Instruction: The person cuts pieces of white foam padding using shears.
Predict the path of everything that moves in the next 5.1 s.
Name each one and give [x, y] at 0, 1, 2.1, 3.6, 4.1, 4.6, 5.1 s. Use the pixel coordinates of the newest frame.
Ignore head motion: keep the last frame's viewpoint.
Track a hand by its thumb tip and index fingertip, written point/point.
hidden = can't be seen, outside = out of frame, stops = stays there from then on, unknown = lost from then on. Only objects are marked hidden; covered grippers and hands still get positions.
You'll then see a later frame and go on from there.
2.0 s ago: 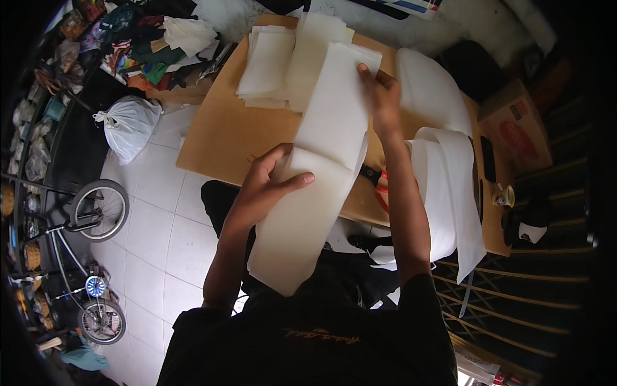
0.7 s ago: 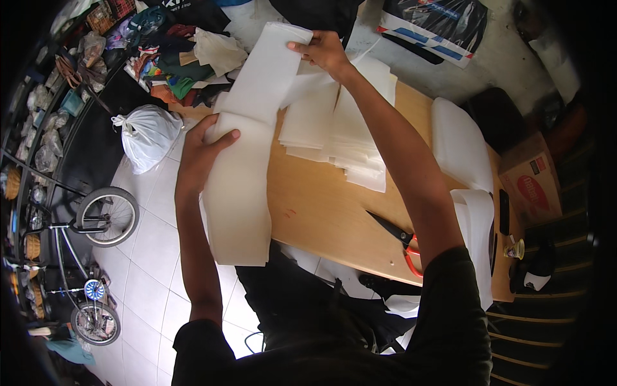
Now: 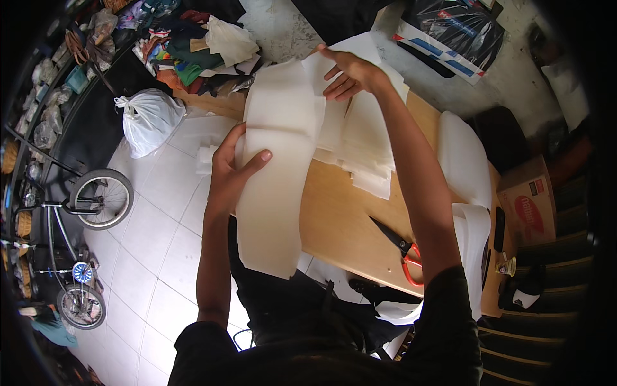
bundle of long white foam sheets: [278, 164] [325, 236] [337, 257] [408, 288] [423, 295] [372, 268] [296, 270]
single cut white foam piece: [345, 56] [328, 67] [427, 265] [420, 268] [464, 245] [420, 207] [393, 122]
left hand: [271, 154]/[259, 126] [294, 292]/[295, 258] [317, 296]/[321, 254] [347, 357]/[386, 342] [344, 342]/[382, 335] [332, 317]/[356, 291] [251, 333]/[248, 304]
right hand: [317, 45]/[330, 77] [286, 93]/[296, 65] [440, 165]/[428, 164] [450, 276]/[397, 257] [463, 244]/[450, 237] [444, 200]/[438, 201] [418, 86]/[412, 91]

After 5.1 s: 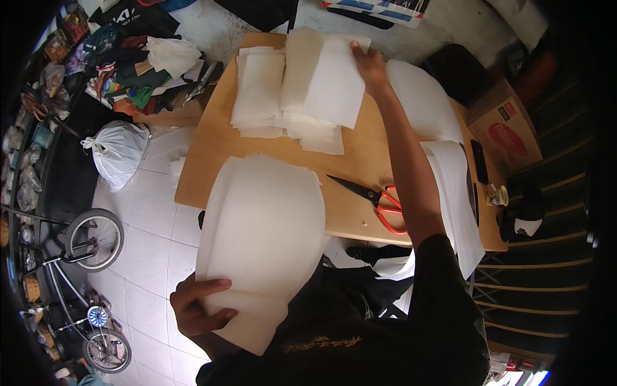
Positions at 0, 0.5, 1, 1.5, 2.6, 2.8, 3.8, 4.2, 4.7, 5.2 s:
bundle of long white foam sheets: [262, 241] [235, 243] [242, 232] [233, 211] [315, 211] [322, 214] [364, 249] [358, 250] [361, 249] [407, 221]
red-handled shears: [374, 196] [374, 196] [374, 196] [374, 196] [430, 227] [444, 253] [428, 273] [474, 281] [456, 263] [472, 221]
single cut white foam piece: [337, 82] [261, 73] [261, 91] stops
left hand: [238, 313]/[223, 283] [222, 310]/[204, 283] [229, 298]/[212, 265] [220, 258]/[188, 216] [294, 230]/[266, 158] [303, 231]/[278, 159] [351, 264]/[336, 214] [347, 255]/[330, 206] [352, 248]/[330, 197] [409, 231]/[410, 200]
right hand: [352, 42]/[349, 49] [258, 45]/[271, 51] [269, 64]/[275, 38] [295, 92]/[301, 86] [412, 249]/[413, 235] [443, 280]/[415, 265] [457, 308]/[399, 304] [449, 298]/[400, 298] [450, 294]/[391, 268] [434, 228]/[428, 219]

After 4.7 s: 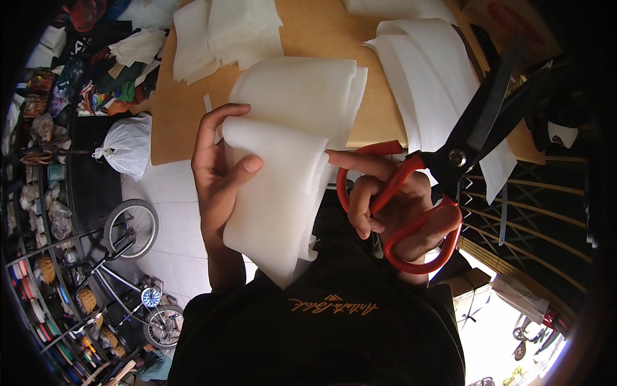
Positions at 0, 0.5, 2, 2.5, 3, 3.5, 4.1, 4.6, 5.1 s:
bundle of long white foam sheets: [289, 154] [338, 103] [345, 159] [347, 160] [345, 161] [342, 158] [340, 157] [334, 159] [305, 150]
red-handled shears: [453, 162] [455, 87] [408, 152] [411, 153] [415, 159] [408, 166] [400, 166] [388, 173] [408, 197]
left hand: [265, 155]/[234, 105] [351, 116]/[305, 69] [322, 166]/[330, 161] [336, 183]/[334, 159] [326, 184]/[339, 182] [321, 177]/[337, 176] [333, 200]/[333, 169] [329, 203]/[330, 183] [288, 164]/[296, 158]
right hand: [433, 214]/[347, 175] [386, 104]/[392, 99] [379, 169]/[369, 175] [381, 169]/[374, 163] [382, 175]/[378, 162] [371, 175]/[378, 174] [366, 180]/[376, 180] [358, 191]/[368, 186] [382, 211]/[394, 203]

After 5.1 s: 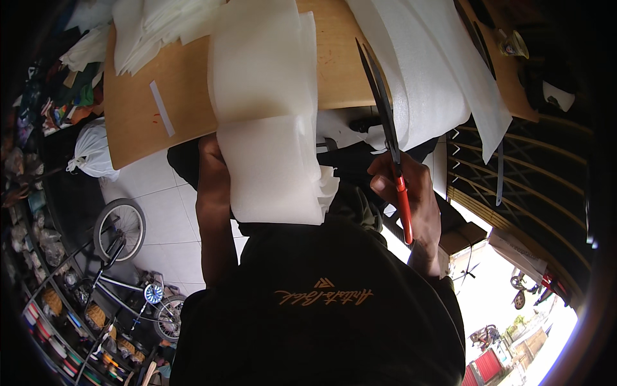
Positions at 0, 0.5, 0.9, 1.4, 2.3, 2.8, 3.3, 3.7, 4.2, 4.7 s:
bundle of long white foam sheets: [270, 121] [268, 133] [260, 138] [269, 139] [290, 150] [294, 150] [292, 148] [302, 152] [299, 153] [295, 155]
red-handled shears: [396, 162] [378, 212] [385, 214] [395, 217] [413, 191] [417, 190] [415, 187] [411, 185] [411, 191] [405, 194]
left hand: [252, 140]/[260, 131] [263, 159]/[259, 142] [226, 158]/[230, 143] [258, 177]/[251, 151] [273, 200]/[267, 166] [274, 207]/[269, 165] [278, 199]/[267, 163] [287, 205]/[278, 165] stops
right hand: [368, 182]/[381, 170] [420, 285]/[377, 232] [412, 262]/[382, 243] [444, 259]/[404, 254] [465, 180]/[426, 212] [476, 168]/[435, 200] [475, 168]/[436, 197] [475, 171]/[438, 199] [476, 171]/[441, 198] [480, 173]/[439, 199]

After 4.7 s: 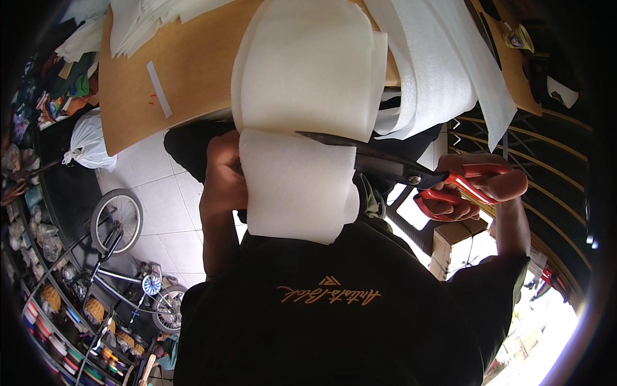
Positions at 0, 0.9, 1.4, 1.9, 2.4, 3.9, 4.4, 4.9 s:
bundle of long white foam sheets: [301, 133] [321, 136] [331, 134] [335, 136] [338, 134] [201, 133] [189, 224] [151, 183]
red-handled shears: [415, 178] [412, 176] [399, 174] [394, 174] [398, 170] [374, 62] [331, 13] [322, 5]
left hand: [291, 189]/[279, 147] [298, 188]/[290, 151] [310, 201]/[306, 159] [310, 202]/[308, 167] [316, 205]/[317, 172] [181, 141]/[167, 113] [142, 180]/[122, 152] [127, 187]/[110, 164]
right hand: [491, 158]/[449, 184] [475, 164]/[447, 194] [440, 174]/[428, 204] [426, 192]/[439, 201] [436, 148]/[432, 189] [370, 94]/[389, 89] [330, 44]/[353, 32] [323, 38]/[349, 21]

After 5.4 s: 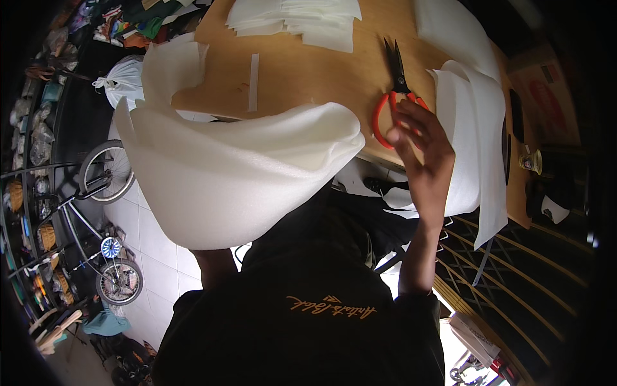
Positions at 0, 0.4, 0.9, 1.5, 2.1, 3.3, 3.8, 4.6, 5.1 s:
bundle of long white foam sheets: [231, 164] [261, 165] [297, 165] [354, 180] [387, 169] [360, 187] [355, 186] [376, 145] [353, 162]
left hand: [184, 151]/[172, 118] [201, 170]/[186, 139] [239, 191]/[213, 169] [265, 196]/[272, 185] [377, 189]/[380, 140] [360, 150]/[386, 128] [352, 147]/[374, 130] [357, 191]/[364, 148] [364, 200]/[357, 147]
right hand: [383, 139]/[408, 103] [351, 242]/[302, 161] [330, 177]/[325, 146] [352, 196]/[364, 172] [371, 201]/[382, 166] [367, 211]/[360, 163] [361, 208]/[359, 160] [369, 179]/[385, 132] [348, 197]/[363, 153]

